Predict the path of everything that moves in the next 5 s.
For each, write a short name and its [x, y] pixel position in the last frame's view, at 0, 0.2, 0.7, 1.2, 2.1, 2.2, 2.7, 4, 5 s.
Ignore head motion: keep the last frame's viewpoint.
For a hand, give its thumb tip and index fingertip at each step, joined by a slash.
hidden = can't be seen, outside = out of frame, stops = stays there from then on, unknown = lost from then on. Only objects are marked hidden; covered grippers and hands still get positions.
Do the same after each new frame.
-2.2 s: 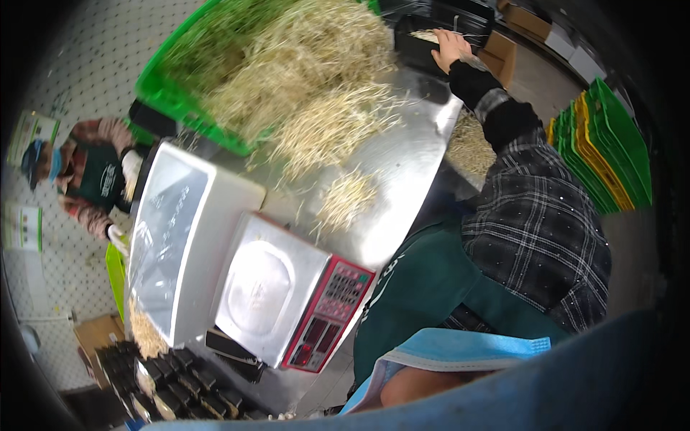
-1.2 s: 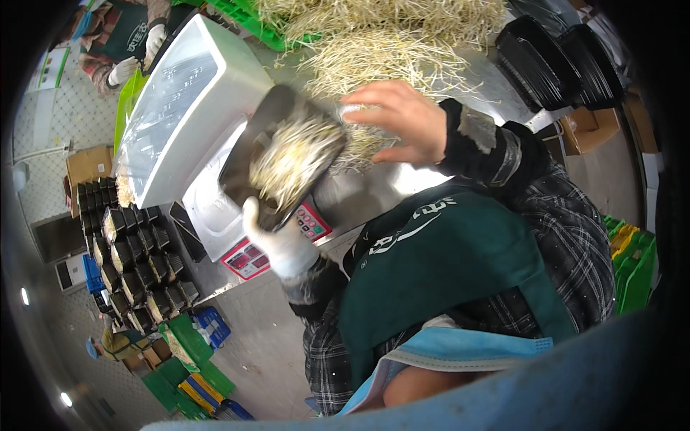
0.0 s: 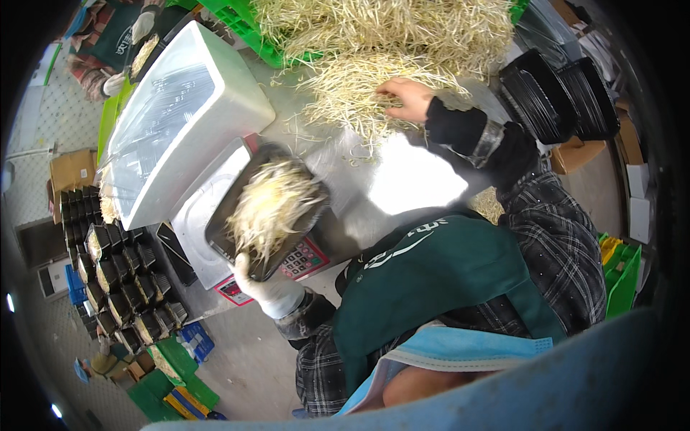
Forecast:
black plastic tray with bean sprouts: [267, 210] [245, 222] [261, 205] [249, 232] [248, 266] [256, 273] [233, 260] [234, 213] [234, 213]
left hand: [245, 260]/[237, 233] [226, 272]/[227, 250] [234, 256]/[237, 233] [228, 271]/[219, 253] [230, 294]/[229, 267] [234, 301]/[232, 276] [221, 279]/[212, 258] [199, 280]/[193, 276] [346, 120]/[314, 69]
right hand: [385, 112]/[373, 92] [333, 96]/[325, 93] [421, 93]/[423, 92] [348, 120]/[344, 117] [361, 129]/[363, 122] [290, 155]/[291, 152] [342, 131]/[344, 127] [414, 155]/[417, 153] [391, 116]/[370, 76]

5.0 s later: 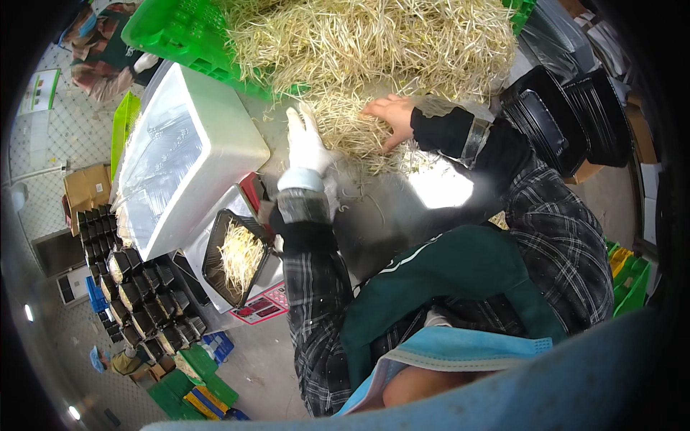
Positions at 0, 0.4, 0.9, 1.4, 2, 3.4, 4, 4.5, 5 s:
loose bunch of bean sprouts: [353, 127] [348, 126] [370, 149] [358, 140] [350, 182] [327, 209] [315, 214] [335, 216] [327, 218]
left hand: [335, 157]/[295, 109] [321, 147]/[313, 118] [343, 188]/[306, 152] [342, 177]/[311, 146] [345, 196]/[328, 176] [380, 227]/[371, 192] [392, 181]/[383, 149] [375, 242]/[369, 209] [380, 226]/[379, 187]
right hand: [380, 149]/[356, 107] [383, 109]/[359, 87] [414, 149]/[406, 99] [408, 126]/[388, 104] [354, 219]/[340, 182] [334, 159]/[313, 132] [418, 170]/[399, 154] [361, 154]/[350, 146] [469, 181]/[459, 150]

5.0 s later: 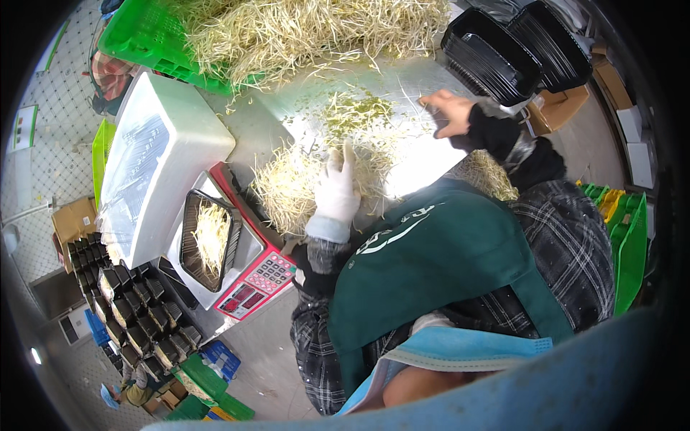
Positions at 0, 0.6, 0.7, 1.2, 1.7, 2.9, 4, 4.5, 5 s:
loose bunch of bean sprouts: [302, 185] [304, 186] [306, 182] [302, 180] [313, 165] [317, 130] [345, 106] [342, 101] [351, 106]
left hand: [354, 187]/[347, 145] [348, 188]/[346, 159] [300, 196]/[289, 174] [307, 211]/[269, 193] [324, 181]/[276, 172] [308, 149]/[299, 137] [349, 167]/[315, 143] [324, 149]/[290, 125] [361, 187]/[357, 167]
right hand: [438, 133]/[424, 105] [374, 192]/[349, 174] [340, 185]/[315, 166] [326, 96]/[321, 79] [511, 158]/[513, 139] [331, 138]/[315, 106] [378, 112]/[359, 92] [349, 144]/[331, 126] [389, 163]/[380, 153]

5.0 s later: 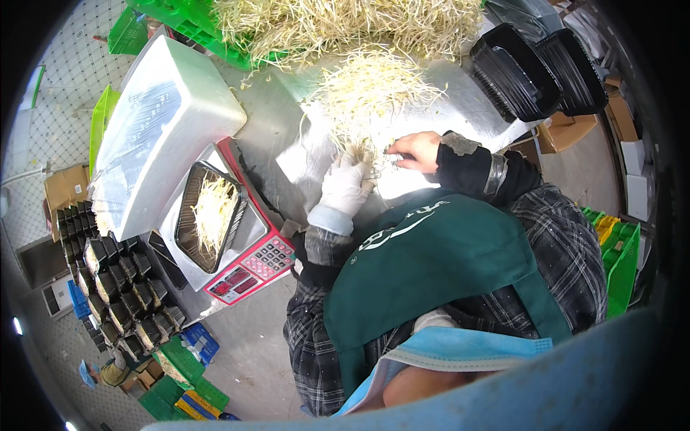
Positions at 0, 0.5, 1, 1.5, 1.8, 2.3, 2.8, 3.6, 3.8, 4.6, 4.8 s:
loose bunch of bean sprouts: [369, 97] [371, 94] [364, 102] [358, 110] [365, 111] [362, 111] [369, 108] [368, 125] [370, 114] [372, 116] [364, 123]
left hand: [371, 180]/[368, 160] [355, 148]/[327, 123] [303, 173]/[297, 158] [319, 175]/[299, 156] [320, 174]/[307, 155] [320, 191]/[310, 175] [342, 176]/[335, 161] [360, 201]/[357, 178] [349, 190]/[342, 170] [360, 179]/[353, 166] [358, 188]/[349, 168]
right hand: [401, 159]/[393, 148] [385, 162]/[376, 153] [391, 142]/[386, 136] [364, 85]/[352, 75] [373, 167]/[349, 158] [377, 114]/[364, 103] [402, 170]/[381, 154] [356, 122]/[343, 103] [361, 173]/[346, 150] [407, 87]/[405, 69] [388, 160]/[379, 130]

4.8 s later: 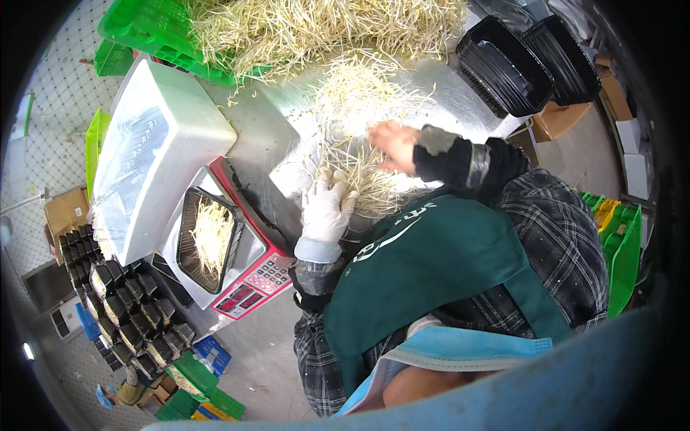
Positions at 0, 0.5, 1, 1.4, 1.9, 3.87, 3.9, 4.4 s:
loose bunch of bean sprouts: [356, 131] [356, 138] [358, 142] [363, 139] [359, 138] [364, 168] [361, 174] [358, 158]
left hand: [354, 198]/[344, 178] [355, 205]/[343, 181] [348, 205]/[341, 188] [351, 175]/[343, 152] [369, 199]/[365, 170] [357, 230]/[319, 191] [358, 228]/[318, 189] [369, 188]/[331, 141]
right hand: [382, 166]/[371, 137] [377, 133]/[368, 114] [366, 67]/[356, 52] [379, 166]/[366, 148] [375, 86]/[358, 72] [347, 104]/[336, 80] [349, 109]/[338, 86] [392, 190]/[369, 143]

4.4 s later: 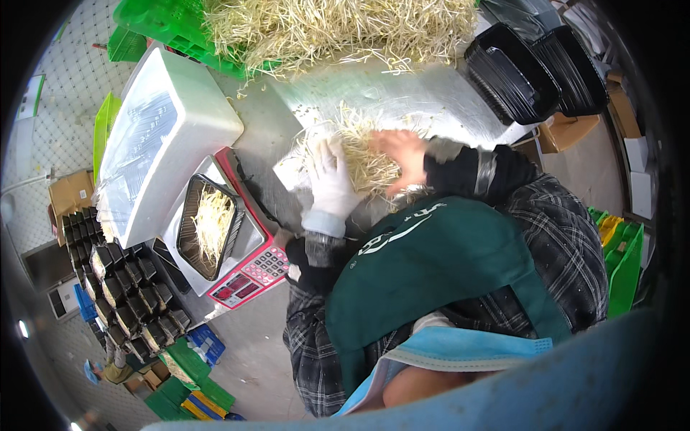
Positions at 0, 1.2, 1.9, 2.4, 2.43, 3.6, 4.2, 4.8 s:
loose bunch of bean sprouts: [361, 157] [362, 183] [374, 178] [374, 178] [374, 178] [374, 178] [368, 178] [364, 167]
left hand: [370, 187]/[335, 139] [358, 232]/[352, 195] [368, 218]/[352, 169] [364, 218]/[349, 172] [364, 218]/[349, 171] [363, 216]/[350, 170] [370, 207]/[340, 158] [339, 206]/[324, 177]
right hand: [393, 190]/[372, 143] [382, 124]/[379, 109] [461, 143]/[468, 139] [380, 124]/[369, 121] [377, 123]/[368, 119] [411, 123]/[417, 118] [392, 192]/[369, 151] [396, 134]/[386, 120]

